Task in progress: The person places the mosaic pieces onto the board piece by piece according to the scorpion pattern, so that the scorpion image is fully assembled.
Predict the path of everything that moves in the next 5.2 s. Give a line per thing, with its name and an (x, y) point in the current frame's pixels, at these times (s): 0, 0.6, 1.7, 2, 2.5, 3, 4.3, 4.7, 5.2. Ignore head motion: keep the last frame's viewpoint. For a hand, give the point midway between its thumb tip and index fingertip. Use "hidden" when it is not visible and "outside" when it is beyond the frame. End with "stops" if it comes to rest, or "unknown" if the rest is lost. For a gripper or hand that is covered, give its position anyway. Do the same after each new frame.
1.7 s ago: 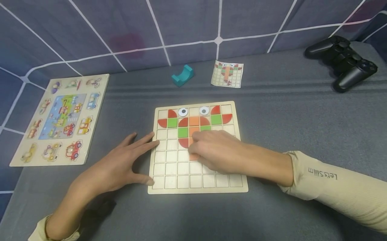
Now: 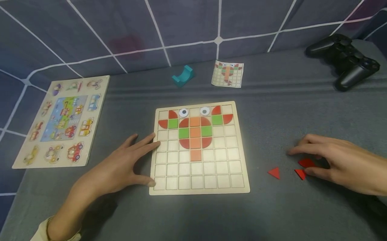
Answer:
red quarter-circle mosaic tile: (307, 163) (308, 164) (242, 162) (211, 169) (198, 167) stops
right hand: (297, 166) (305, 169) (240, 170) (213, 176) (199, 173) (196, 171) (228, 168) (262, 175) (274, 178)

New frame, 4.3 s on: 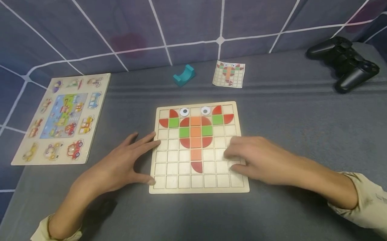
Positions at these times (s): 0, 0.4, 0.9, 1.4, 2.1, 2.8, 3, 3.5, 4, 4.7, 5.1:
red triangle mosaic tile: (274, 173) (274, 173) (274, 172) (275, 169) (237, 166) (209, 169) stops
right hand: (228, 167) (262, 175) (274, 179) (273, 175) (235, 172) (206, 172) (206, 174) stops

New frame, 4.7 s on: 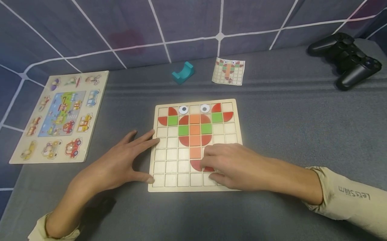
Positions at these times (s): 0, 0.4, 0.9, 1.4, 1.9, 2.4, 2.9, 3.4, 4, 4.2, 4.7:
red triangle mosaic tile: hidden hidden hidden hidden (300, 172) (295, 169) (260, 173) (218, 178) (210, 179) stops
right hand: (206, 176) (205, 175) (217, 170) (272, 171) (301, 177) (294, 175) (256, 177) (215, 181) (205, 179) (205, 179) (200, 176)

